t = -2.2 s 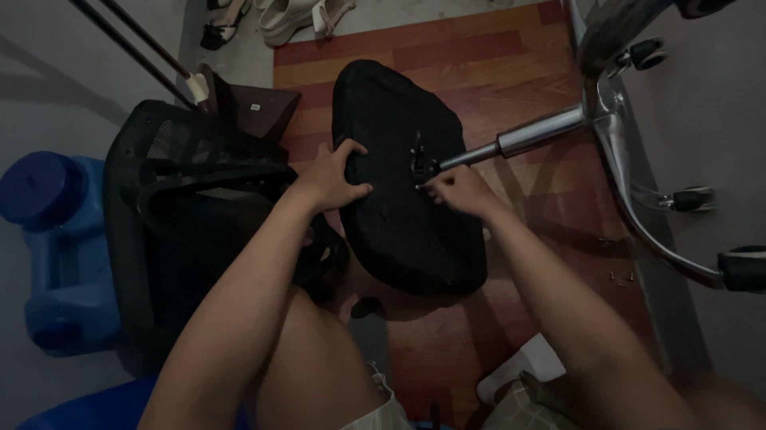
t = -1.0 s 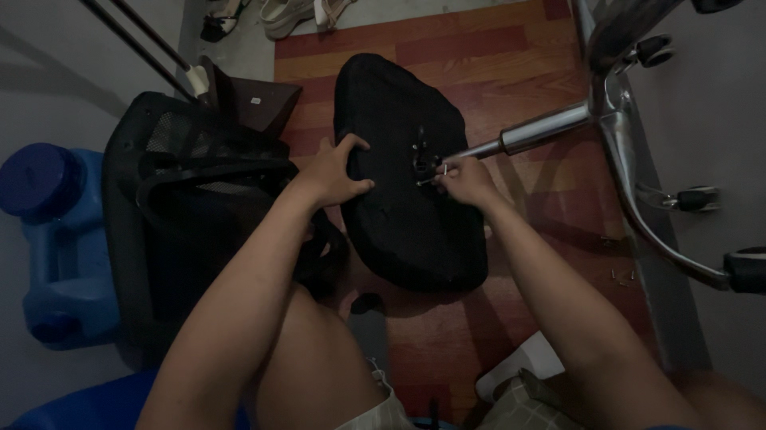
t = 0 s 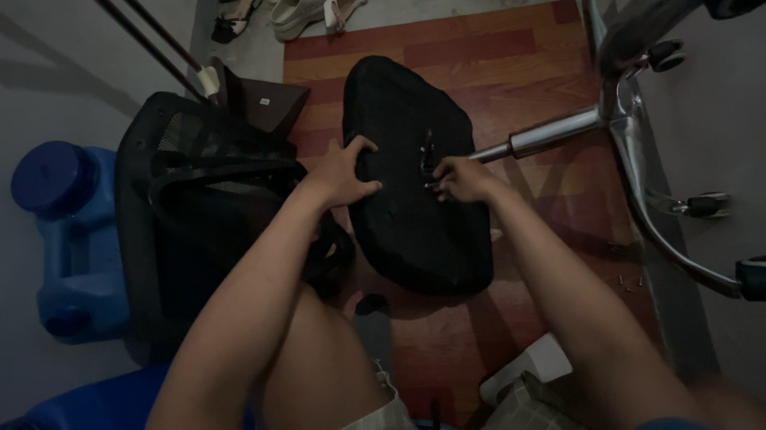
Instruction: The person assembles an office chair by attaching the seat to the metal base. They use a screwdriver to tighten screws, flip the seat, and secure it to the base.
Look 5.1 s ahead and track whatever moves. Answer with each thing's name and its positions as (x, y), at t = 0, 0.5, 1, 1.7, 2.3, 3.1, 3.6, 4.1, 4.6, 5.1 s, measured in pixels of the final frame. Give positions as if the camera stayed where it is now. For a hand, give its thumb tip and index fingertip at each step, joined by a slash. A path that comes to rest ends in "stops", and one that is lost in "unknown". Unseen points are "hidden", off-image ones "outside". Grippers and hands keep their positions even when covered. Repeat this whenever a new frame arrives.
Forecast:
right hand: (444, 183)/(434, 178) (452, 190)/(449, 191) (455, 178)/(453, 180) (447, 177)/(445, 173) (449, 183)/(442, 173) (451, 174)/(449, 165) (450, 177)/(444, 171) (452, 177)/(444, 172) (459, 182)/(453, 179) (449, 172)/(451, 176)

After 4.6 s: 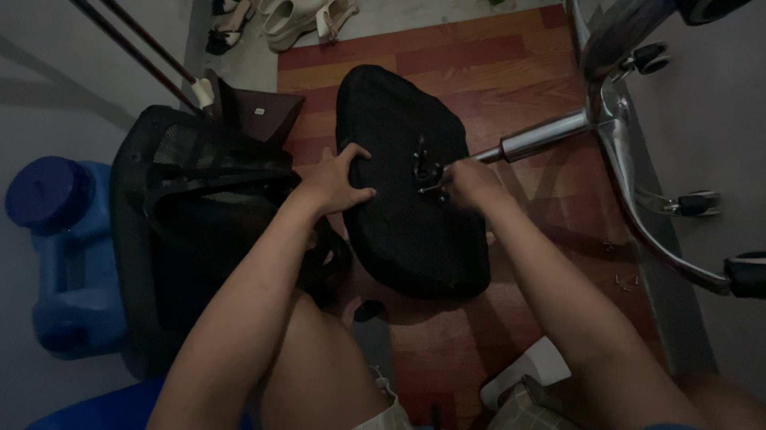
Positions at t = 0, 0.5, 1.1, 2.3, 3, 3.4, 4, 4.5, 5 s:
right hand: (451, 189)/(445, 186) (441, 179)/(443, 183) (438, 182)/(440, 182) (448, 185)/(436, 179) (439, 186)/(442, 187) (435, 190)/(442, 192) stops

